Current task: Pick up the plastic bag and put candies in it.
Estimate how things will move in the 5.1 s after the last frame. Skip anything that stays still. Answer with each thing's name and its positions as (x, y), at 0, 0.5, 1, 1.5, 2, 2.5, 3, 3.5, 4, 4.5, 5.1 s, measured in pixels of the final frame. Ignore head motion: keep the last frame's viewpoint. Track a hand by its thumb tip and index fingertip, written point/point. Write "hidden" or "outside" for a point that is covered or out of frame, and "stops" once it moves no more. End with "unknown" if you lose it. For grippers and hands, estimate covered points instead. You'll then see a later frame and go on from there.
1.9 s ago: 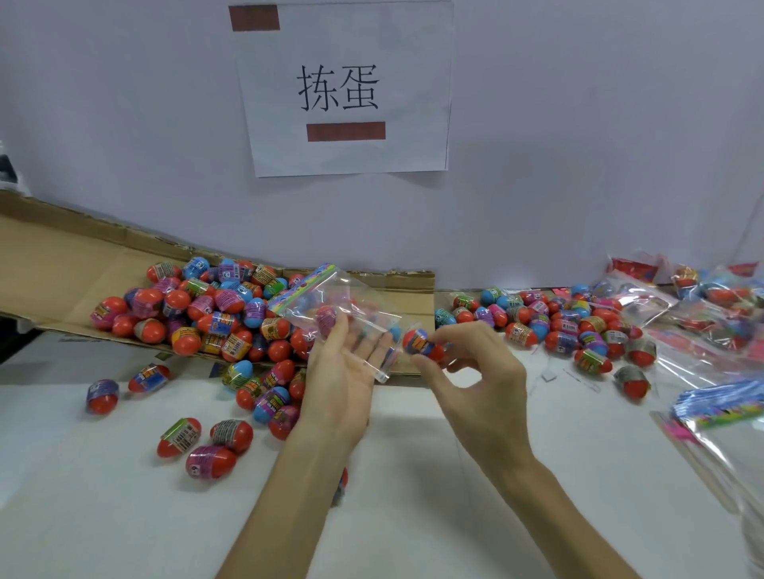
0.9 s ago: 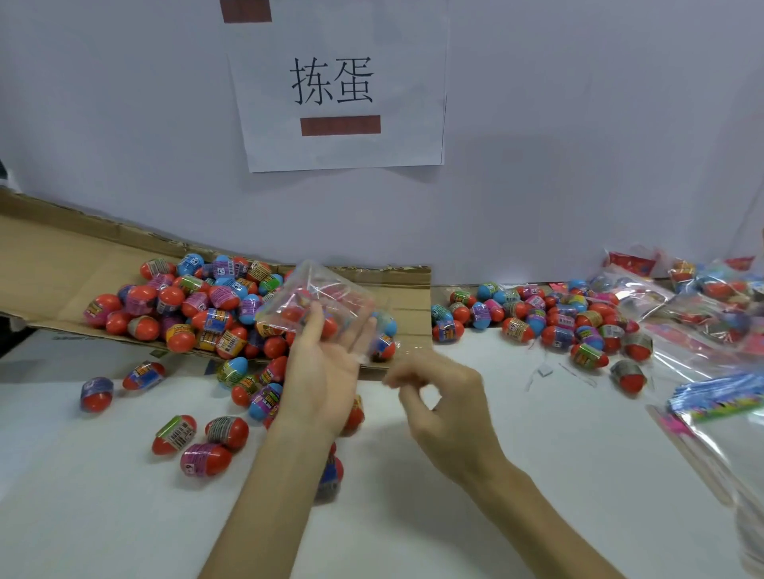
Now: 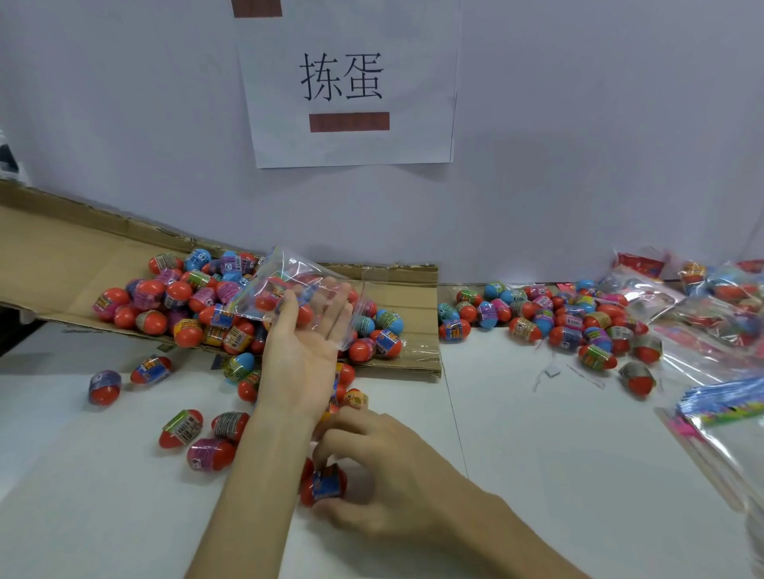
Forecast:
clear plastic bag with colorful header: (292, 297) (286, 297) (306, 298) (349, 303) (380, 316) (383, 319) (369, 322) (382, 323) (381, 324) (388, 327) (388, 334)
red candy egg with blue label: (296, 312) (284, 310) (306, 314) (358, 321) hidden hidden hidden hidden hidden hidden hidden
red candy egg with blue label: (325, 486) (307, 498) (395, 359) (398, 348) (412, 344) (412, 342) (425, 346) (413, 324) (403, 319) (407, 314) (403, 325)
left hand: (293, 292)/(299, 283) (278, 293)/(293, 283) (307, 290)/(317, 285) (362, 304)/(381, 305) (393, 317)/(395, 311) (398, 328)/(403, 319) (371, 318)/(406, 321) (398, 328)/(419, 325) (400, 326)/(414, 321) (398, 323)/(426, 322) (384, 322)/(408, 321)
right hand: (310, 500)/(313, 468) (299, 504)/(293, 473) (385, 368)/(394, 344) (401, 352)/(398, 346) (414, 343)/(414, 338) (413, 345)/(412, 332) (415, 350)/(428, 325) (433, 352)/(428, 322) (404, 364)/(400, 320) (411, 363)/(403, 322) (419, 352)/(420, 317)

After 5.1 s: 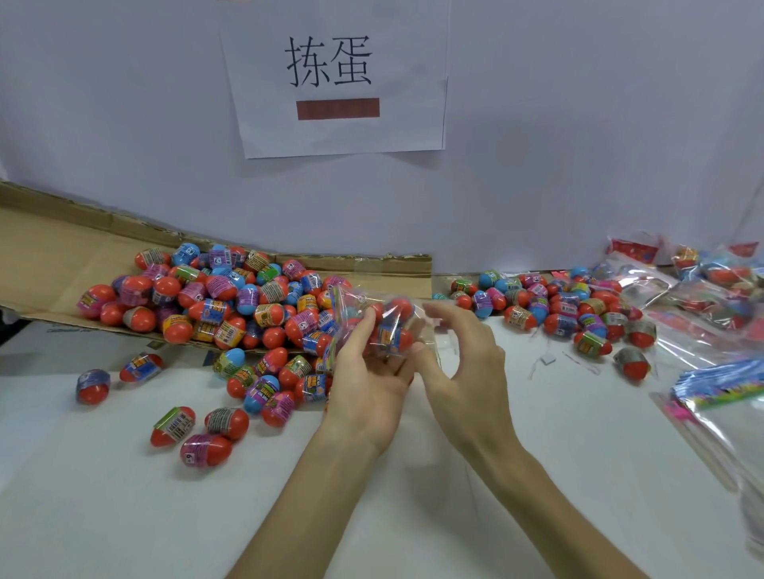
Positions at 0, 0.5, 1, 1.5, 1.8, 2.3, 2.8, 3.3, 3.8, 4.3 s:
clear plastic bag with colorful header: (382, 325) (384, 327) (383, 329) (376, 313) (394, 311) (457, 318) (494, 333) (422, 280) (474, 311) (449, 326)
red candy egg with blue label: (398, 315) (409, 316) (400, 315) (378, 298) hidden hidden hidden hidden hidden hidden
left hand: (377, 314)/(403, 312) (396, 318)/(413, 313) (397, 320)/(413, 316) (380, 310)/(398, 305) (408, 308)/(438, 315) (425, 306)/(429, 300) (466, 355)/(465, 334) (412, 312)/(403, 287) (453, 339)/(447, 313) (440, 323)/(441, 305)
right hand: (414, 342)/(414, 307) (421, 341)/(421, 297) (408, 349)/(403, 303) (437, 316)/(474, 304) (417, 320)/(413, 329) (509, 289)/(513, 288) (530, 282)/(528, 279) (471, 324)/(463, 314) (475, 296)/(474, 277) (461, 309)/(454, 284)

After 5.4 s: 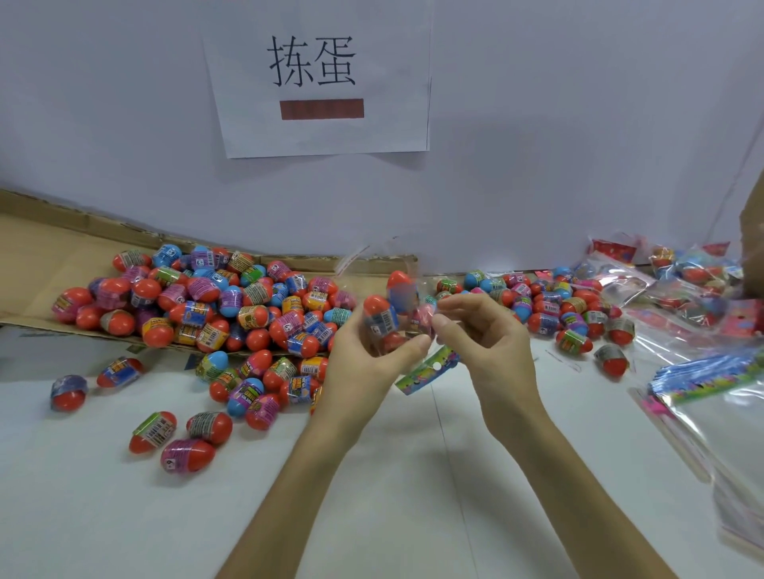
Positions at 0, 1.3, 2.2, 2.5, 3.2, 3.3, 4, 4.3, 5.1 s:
clear plastic bag with colorful header: (403, 320) (418, 341) (422, 360) (428, 356) (420, 375) (417, 371) (407, 358) (408, 365) (401, 372)
left hand: (429, 333)/(414, 307) (420, 326)/(426, 315) (425, 327)/(431, 316) (412, 312)/(425, 305) (417, 331)/(422, 328) (403, 321)/(412, 319) (385, 303)/(400, 299) (380, 304)/(402, 302) (361, 307)/(383, 305)
right hand: (435, 316)/(437, 305) (445, 308)/(441, 286) (438, 310)/(433, 315) (449, 304)/(441, 309) (423, 331)/(423, 330) (429, 314)/(425, 319) (437, 306)/(428, 314) (430, 316)/(425, 318) (408, 323)/(406, 328)

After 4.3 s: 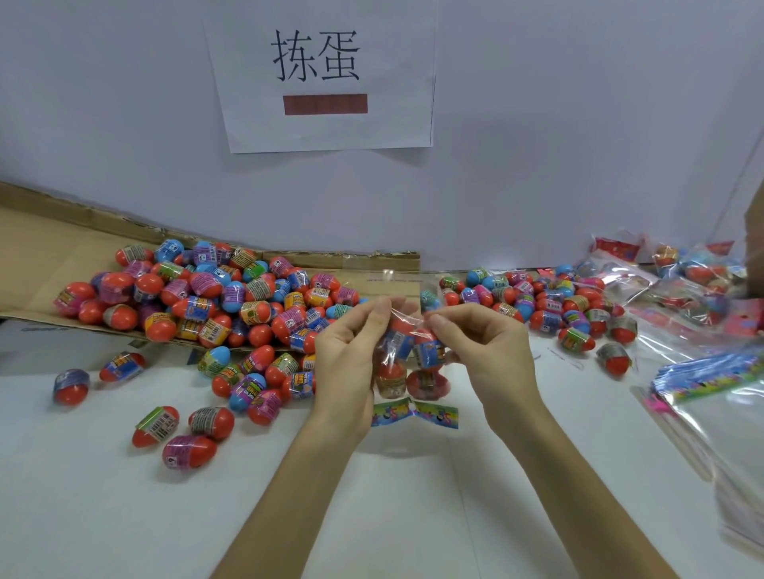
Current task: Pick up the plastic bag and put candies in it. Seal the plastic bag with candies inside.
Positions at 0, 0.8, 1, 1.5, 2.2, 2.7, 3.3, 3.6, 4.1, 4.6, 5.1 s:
clear plastic bag with colorful header: (411, 362) (404, 368) (402, 371) (406, 374) (425, 392) (437, 406) (437, 407) (433, 405) (435, 413) (424, 399) (390, 374)
thin clear adhesive backing strip: hidden hidden hidden hidden hidden hidden hidden hidden hidden (455, 316) (499, 277)
left hand: (383, 300)/(405, 299) (363, 303)/(386, 302) (365, 301)/(391, 301) (374, 304)/(402, 308) (406, 318)/(421, 311) (422, 331)/(441, 315) (422, 329)/(441, 323) (418, 328)/(433, 318) (429, 335)/(439, 319) (408, 324)/(424, 319) (339, 306)/(356, 297)
right hand: (433, 312)/(428, 314) (411, 320)/(409, 325) (418, 328)/(414, 330) (438, 312)/(433, 313) (429, 319)/(430, 305) (434, 324)/(429, 313) (448, 311)/(449, 305) (429, 326)/(429, 316) (440, 330)/(439, 331) (479, 301)/(476, 304) (505, 270)/(505, 274)

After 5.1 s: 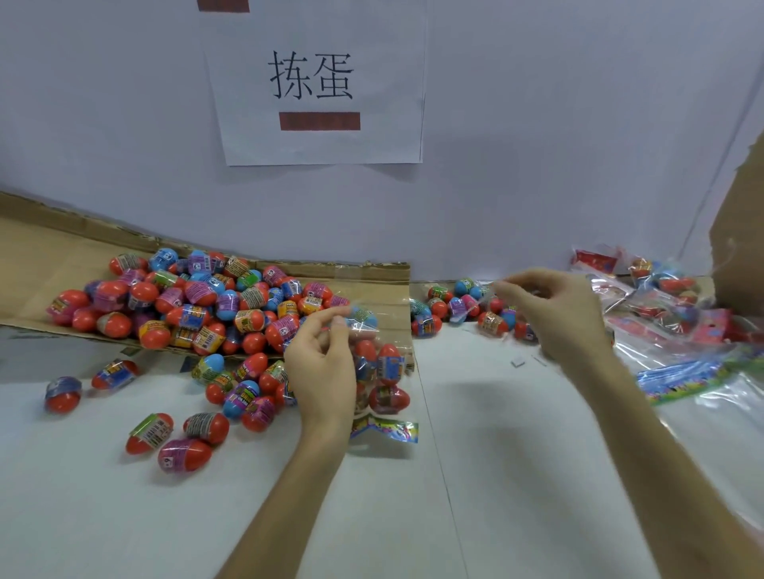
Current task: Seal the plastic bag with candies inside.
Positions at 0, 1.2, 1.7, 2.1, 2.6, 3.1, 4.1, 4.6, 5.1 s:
clear plastic bag with colorful header: (381, 381) (403, 377) (412, 367) (414, 365) (420, 364) (425, 368) (428, 372) (419, 372) (417, 371)
thin clear adhesive backing strip: (485, 288) (480, 271) stops
left hand: (333, 315)/(349, 306) (366, 313)/(388, 321) (389, 323)/(398, 317) (384, 317)/(403, 309) (378, 310)/(413, 304) (373, 316)/(416, 311) (425, 341)/(423, 328) (386, 328)/(386, 343) (386, 330)/(393, 325)
right hand: (490, 281)/(490, 285) (425, 338)/(418, 340) (438, 326)/(428, 324) (438, 327)/(428, 320) (447, 321)/(429, 307) (458, 330)/(454, 338) (454, 340)/(461, 344) (451, 337)/(455, 348) (466, 337)/(458, 350)

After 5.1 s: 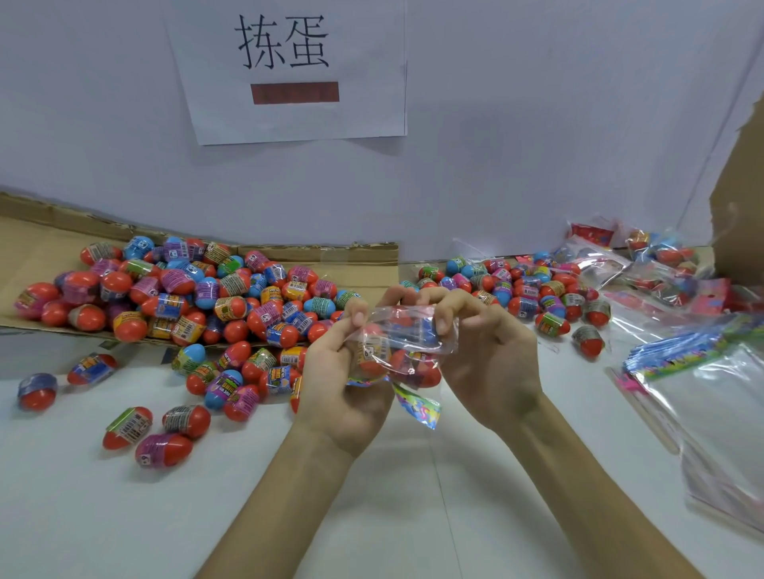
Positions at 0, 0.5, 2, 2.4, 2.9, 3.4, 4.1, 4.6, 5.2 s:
clear plastic bag with colorful header: (401, 353) (388, 339) (422, 302) (405, 305) (425, 334) (411, 337) (415, 374) (430, 323) (421, 323)
left hand: (368, 312)/(375, 306) (367, 316)/(374, 305) (379, 292)/(406, 299) (357, 303)/(374, 302) (396, 306)/(402, 302) (370, 297)/(394, 295) (408, 316)/(416, 322) (404, 325)/(405, 312) (400, 311)/(413, 309)
right hand: (452, 316)/(443, 330) (413, 320)/(397, 294) (434, 295)/(420, 304) (427, 306)/(411, 307) (446, 299)/(429, 302) (441, 297)/(427, 296) (413, 335)/(416, 338) (455, 300)/(455, 304) (447, 303)/(441, 303)

